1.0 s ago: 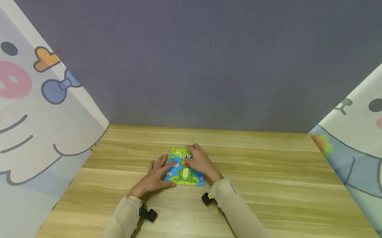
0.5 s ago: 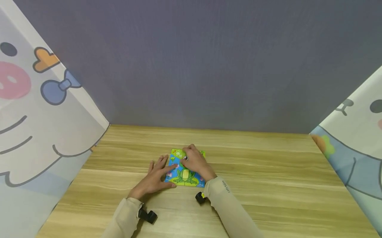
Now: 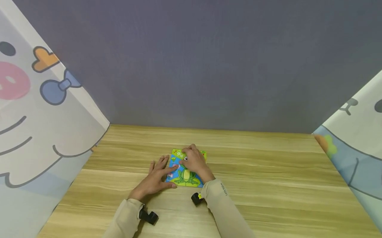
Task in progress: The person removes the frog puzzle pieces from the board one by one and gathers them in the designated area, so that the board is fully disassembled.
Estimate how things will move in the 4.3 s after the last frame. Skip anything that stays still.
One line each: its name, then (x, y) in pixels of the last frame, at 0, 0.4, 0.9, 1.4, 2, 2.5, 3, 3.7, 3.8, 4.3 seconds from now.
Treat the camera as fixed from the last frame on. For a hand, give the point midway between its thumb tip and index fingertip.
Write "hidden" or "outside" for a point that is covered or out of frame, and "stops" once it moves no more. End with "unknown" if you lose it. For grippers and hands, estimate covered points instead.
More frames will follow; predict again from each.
green and blue corner puzzle piece: (178, 157) (178, 156) (178, 156) (178, 156) (178, 156) (178, 155) (187, 153) (221, 148) stops
right hand: (178, 159) (178, 158) (177, 159) (178, 159) (179, 157) (179, 154) (190, 150) (226, 145) (229, 145) (226, 146)

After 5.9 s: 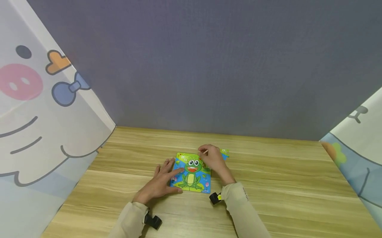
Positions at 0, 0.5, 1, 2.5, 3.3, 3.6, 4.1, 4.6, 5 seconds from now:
frog eyes puzzle piece: (193, 161) (191, 160) (190, 160) (193, 160) (201, 154) (216, 152) (236, 152) (239, 154) (241, 155)
right hand: (197, 153) (185, 163) (185, 165) (194, 159) (204, 152) (221, 148) (241, 149) (245, 152) (246, 152)

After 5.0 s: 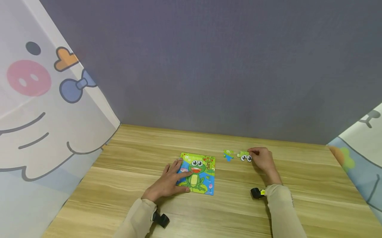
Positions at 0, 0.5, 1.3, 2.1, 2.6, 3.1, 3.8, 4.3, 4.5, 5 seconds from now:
green corner puzzle piece with tree: (209, 163) (209, 163) (209, 163) (207, 163) (208, 163) (207, 163) (209, 162) (209, 163) (209, 162) (224, 156)
right hand: (252, 154) (252, 154) (225, 152) (202, 169) (202, 170) (201, 170) (206, 161) (209, 161) (210, 160) (228, 152)

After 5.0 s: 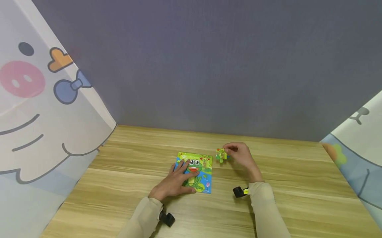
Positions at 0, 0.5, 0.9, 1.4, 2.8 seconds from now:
green corner puzzle piece with tree: (221, 155) (241, 154) (254, 155) (259, 157) (258, 157)
right hand: (225, 151) (247, 149) (260, 151) (265, 154) (265, 154)

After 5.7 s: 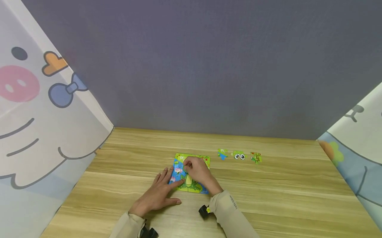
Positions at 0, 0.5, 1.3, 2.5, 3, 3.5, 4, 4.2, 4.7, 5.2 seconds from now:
blue puzzle piece with pink lotus: (179, 170) (183, 165) (216, 160) (222, 167) stops
right hand: (182, 169) (187, 165) (221, 159) (228, 166) (228, 166) (224, 163) (206, 163) (198, 165) (188, 170) (188, 173)

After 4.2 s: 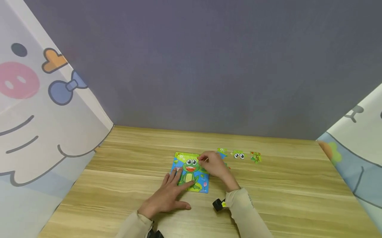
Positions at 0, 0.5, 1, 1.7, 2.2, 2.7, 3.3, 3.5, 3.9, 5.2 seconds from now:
frog mouth and belly puzzle piece: (190, 171) (190, 171) (190, 170) (190, 168) (190, 169) (193, 166) (208, 165) (215, 164) (229, 165) (240, 171)
right hand: (197, 164) (188, 169) (188, 172) (188, 171) (191, 166) (195, 161) (211, 159) (218, 159) (233, 159) (243, 167)

